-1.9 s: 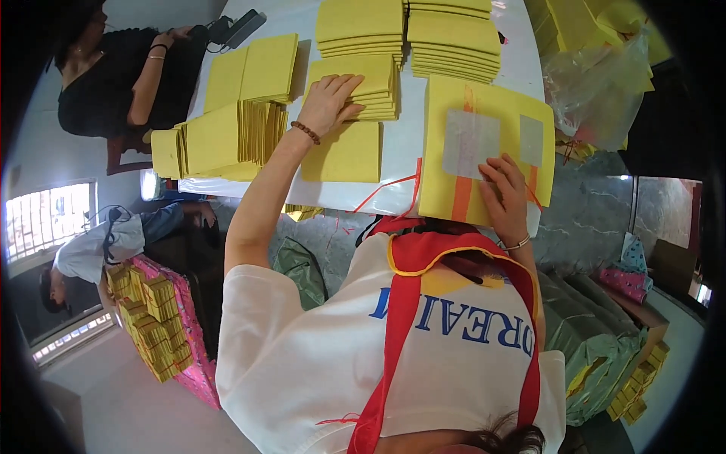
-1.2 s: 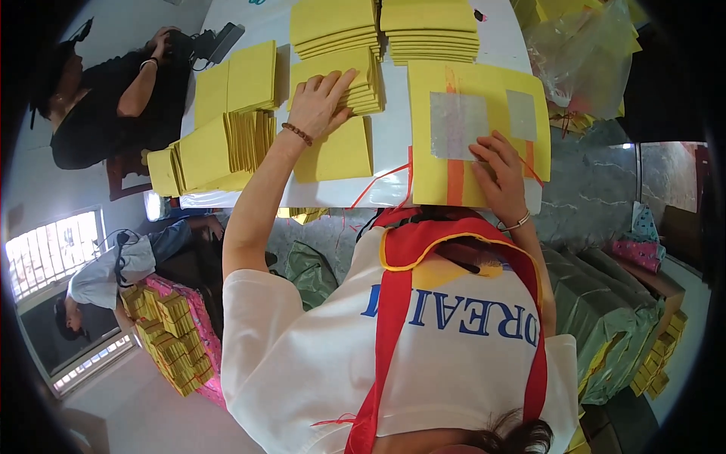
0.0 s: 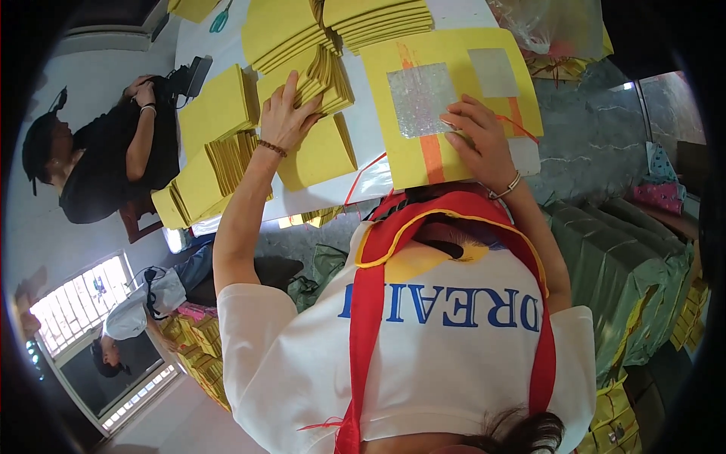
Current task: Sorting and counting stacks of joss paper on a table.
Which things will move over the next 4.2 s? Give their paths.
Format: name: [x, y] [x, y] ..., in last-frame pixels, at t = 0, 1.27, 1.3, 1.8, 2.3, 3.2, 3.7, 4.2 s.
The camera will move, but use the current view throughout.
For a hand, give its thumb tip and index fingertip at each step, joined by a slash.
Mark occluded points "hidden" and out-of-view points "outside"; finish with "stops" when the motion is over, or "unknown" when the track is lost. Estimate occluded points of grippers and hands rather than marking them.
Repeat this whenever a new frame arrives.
left hand: [316, 117]/[319, 97] [313, 118]/[330, 99] [311, 118]/[331, 99] [309, 144]/[301, 127] [333, 147]/[322, 130] [345, 143]/[343, 126] [424, 184]/[432, 159] [413, 178]/[418, 168]

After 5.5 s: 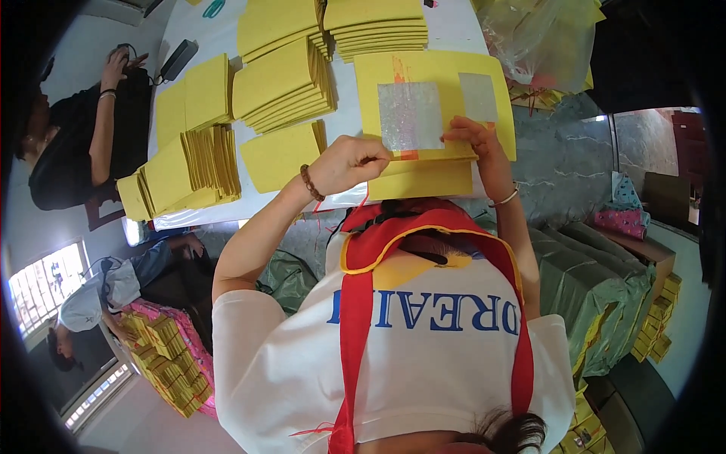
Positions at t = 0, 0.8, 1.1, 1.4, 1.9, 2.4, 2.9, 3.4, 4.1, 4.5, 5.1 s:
left hand: [382, 164]/[383, 164] [379, 178]/[382, 176] [398, 197]/[419, 178] [393, 202]/[415, 177] [396, 190]/[400, 180] [386, 174]/[385, 169] [385, 164]/[390, 156] [393, 202]/[413, 174] [388, 181]/[399, 169] [392, 202]/[408, 178] [385, 165]/[386, 155]
right hand: [492, 125]/[453, 122] [451, 169]/[442, 149] [453, 158]/[444, 146] [454, 156]/[443, 144] [453, 156]/[443, 144] [476, 147]/[447, 140] [452, 160]/[447, 138] [451, 156]/[443, 143] [453, 157]/[446, 140] stops

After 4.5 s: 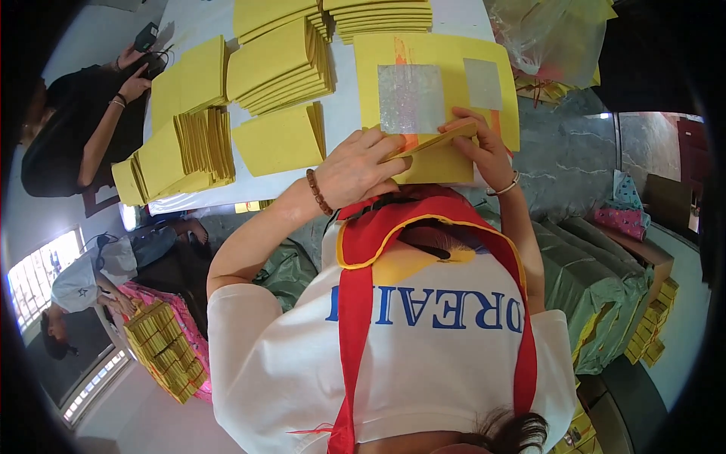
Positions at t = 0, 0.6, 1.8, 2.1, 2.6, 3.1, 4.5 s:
yellow joss paper bundle with silver foil: [411, 96] [411, 94] [412, 121] [410, 115] [408, 115] [409, 115] [400, 105]
left hand: [390, 188]/[407, 164] [383, 149]/[384, 138] [373, 142]/[375, 133] [374, 131]/[370, 132] [374, 126]/[378, 123] [361, 119]/[352, 106] [408, 157]/[412, 114]
right hand: [455, 142]/[446, 128] [459, 143]/[449, 125] [447, 151]/[455, 118] [452, 152]/[460, 115] [447, 137]/[451, 109] [446, 138]/[449, 110] [409, 151]/[411, 106]

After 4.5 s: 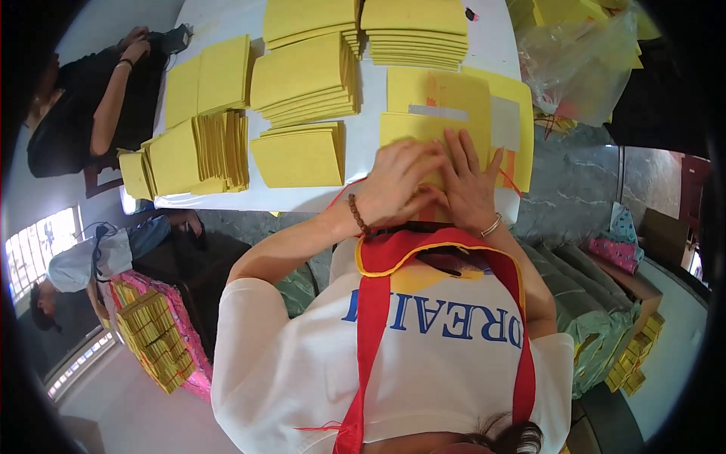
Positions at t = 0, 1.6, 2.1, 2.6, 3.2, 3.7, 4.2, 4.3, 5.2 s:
yellow joss paper bundle with silver foil: [429, 145] [301, 153] stops
left hand: [427, 192]/[438, 154] [294, 175]/[310, 152] [301, 178]/[319, 153] [310, 187]/[317, 152] [407, 212]/[421, 186] [406, 204]/[408, 198] [403, 189]/[403, 188] [403, 188]/[403, 188] [418, 205]/[432, 189]
right hand: [426, 184]/[435, 141] [484, 164]/[471, 151] [479, 166]/[470, 151] [469, 171]/[468, 153] [463, 173]/[464, 153] [500, 161]/[470, 151] [504, 168]/[470, 152] [498, 176]/[472, 154] [467, 193]/[462, 162]

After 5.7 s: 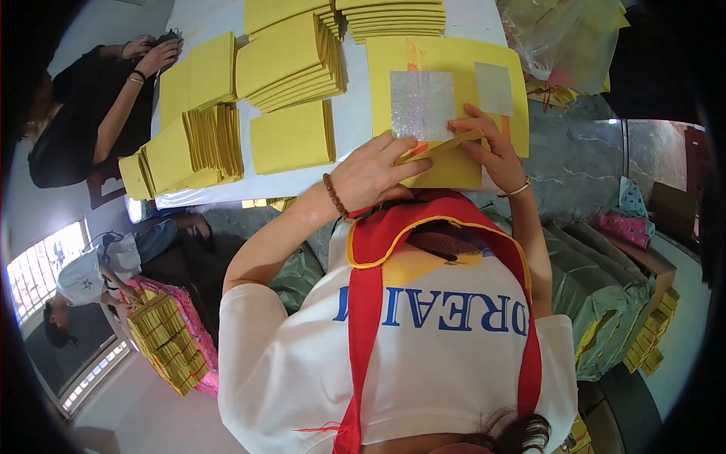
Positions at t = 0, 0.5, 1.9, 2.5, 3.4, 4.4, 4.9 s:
yellow joss paper bundle with silver foil: [422, 103] [423, 101] [424, 113] [421, 111] [420, 111] [392, 113] [289, 137]
left hand: [405, 192]/[430, 164] [401, 164]/[403, 159] [378, 143]/[381, 137] [382, 131]/[373, 121] [429, 138]/[431, 104] [364, 140]/[383, 103] [284, 157]/[292, 131]
right hand: [464, 146]/[453, 126] [475, 145]/[463, 124] [458, 134]/[464, 110] [454, 120]/[461, 97] [438, 138]/[449, 100] [516, 121]/[505, 91] [490, 125]/[476, 112]

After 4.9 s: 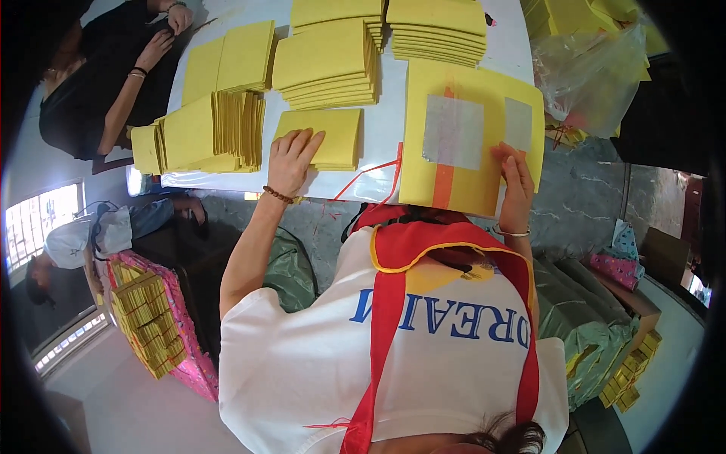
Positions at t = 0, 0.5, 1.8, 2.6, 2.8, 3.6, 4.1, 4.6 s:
yellow joss paper bundle with silver foil: [453, 134] [453, 134] [451, 132] [452, 131] [452, 128] [451, 161] [451, 138] [450, 139]
left hand: [306, 155]/[320, 131] [326, 165]/[323, 137] [425, 192]/[425, 186] [423, 182]/[421, 181] [423, 172]/[421, 175] [399, 179]/[423, 169] [411, 146]/[409, 131] [412, 142]/[396, 103]
right hand: [512, 159]/[499, 145] [501, 161]/[495, 148] [491, 160]/[479, 155] [510, 158]/[480, 153] [495, 171]/[477, 158] [482, 199]/[484, 183] [478, 163]/[499, 134] [476, 159]/[489, 135]

